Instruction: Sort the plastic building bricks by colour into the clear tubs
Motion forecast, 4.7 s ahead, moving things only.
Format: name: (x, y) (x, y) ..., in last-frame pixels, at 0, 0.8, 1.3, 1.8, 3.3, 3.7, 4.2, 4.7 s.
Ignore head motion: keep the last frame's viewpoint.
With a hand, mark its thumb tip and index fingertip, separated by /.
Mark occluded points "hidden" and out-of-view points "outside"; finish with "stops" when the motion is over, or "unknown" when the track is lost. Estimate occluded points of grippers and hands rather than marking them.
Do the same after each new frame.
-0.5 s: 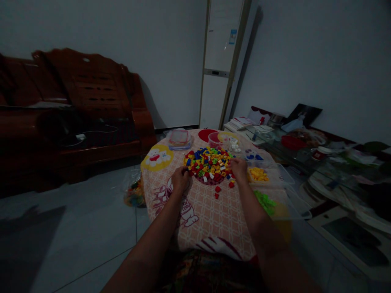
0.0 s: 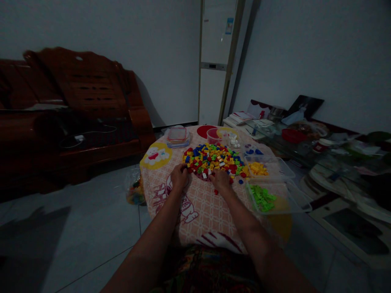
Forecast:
white brick: (210, 172) (209, 170) (221, 165) (233, 139) hidden hidden hidden hidden
white brick: (204, 176) (204, 176) (204, 176) (204, 176) (204, 176) (203, 177) (221, 165) (235, 133)
right hand: (210, 175)/(211, 175) (211, 172)/(210, 174) (220, 168)/(216, 169) (231, 135)/(232, 136) (210, 176)/(209, 177) (202, 179)/(206, 176) (217, 168)/(217, 170) (233, 131)/(235, 128)

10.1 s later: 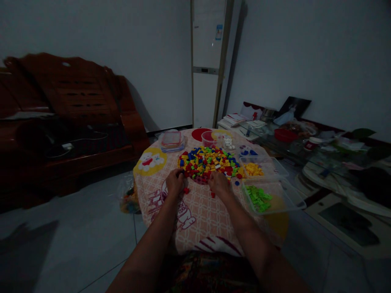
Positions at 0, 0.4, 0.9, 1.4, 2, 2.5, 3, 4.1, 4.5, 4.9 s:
yellow brick: hidden hidden hidden (235, 171) (251, 164) hidden hidden hidden hidden hidden
right hand: (212, 180)/(210, 180) (246, 165)/(245, 163) (231, 179)/(229, 180) (226, 179)/(227, 176) (250, 164)/(250, 162) (223, 185)/(222, 183) (233, 187)/(230, 185) (232, 158)/(228, 158) (224, 177)/(222, 177) (224, 176)/(222, 175)

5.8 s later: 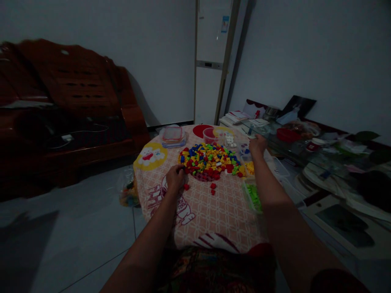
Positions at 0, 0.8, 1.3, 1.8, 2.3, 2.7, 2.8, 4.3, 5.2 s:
red brick: (213, 186) (212, 186) (216, 176) (217, 180) (214, 185) stops
red brick: hidden hidden hidden hidden (221, 180) (217, 156) (218, 136) hidden hidden
right hand: (251, 140)/(250, 136) (210, 189)/(211, 187) (216, 179)/(212, 176) (219, 185)/(215, 175) (221, 183)/(216, 180) (214, 157)/(213, 151) (217, 140)/(218, 133) (216, 143)/(217, 138) (212, 185)/(213, 185)

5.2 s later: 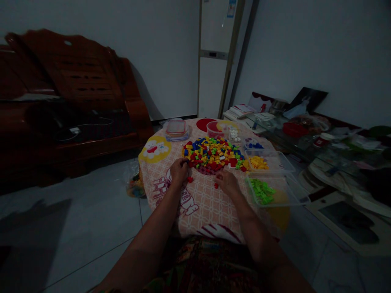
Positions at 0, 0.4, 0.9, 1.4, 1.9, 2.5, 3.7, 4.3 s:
red brick: (218, 177) (221, 171) (223, 126) hidden hidden hidden hidden hidden
red brick: (216, 186) (216, 186) (216, 186) (214, 182) (217, 181) (219, 140) hidden hidden
red brick: (190, 179) (190, 179) (190, 179) (190, 179) (190, 179) (190, 179) (200, 172) (210, 151)
right hand: (216, 179)/(216, 178) (221, 172)/(220, 173) (222, 129)/(223, 123) (214, 185)/(214, 185) (217, 180)/(218, 179) (217, 143)/(216, 142) (197, 172)/(199, 176) (210, 149)/(209, 152)

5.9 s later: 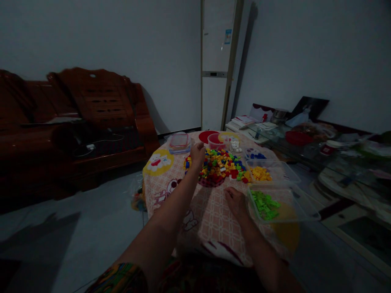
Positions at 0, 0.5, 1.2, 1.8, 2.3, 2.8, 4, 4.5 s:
red brick: hidden hidden hidden (192, 176) (196, 177) (211, 148) hidden hidden

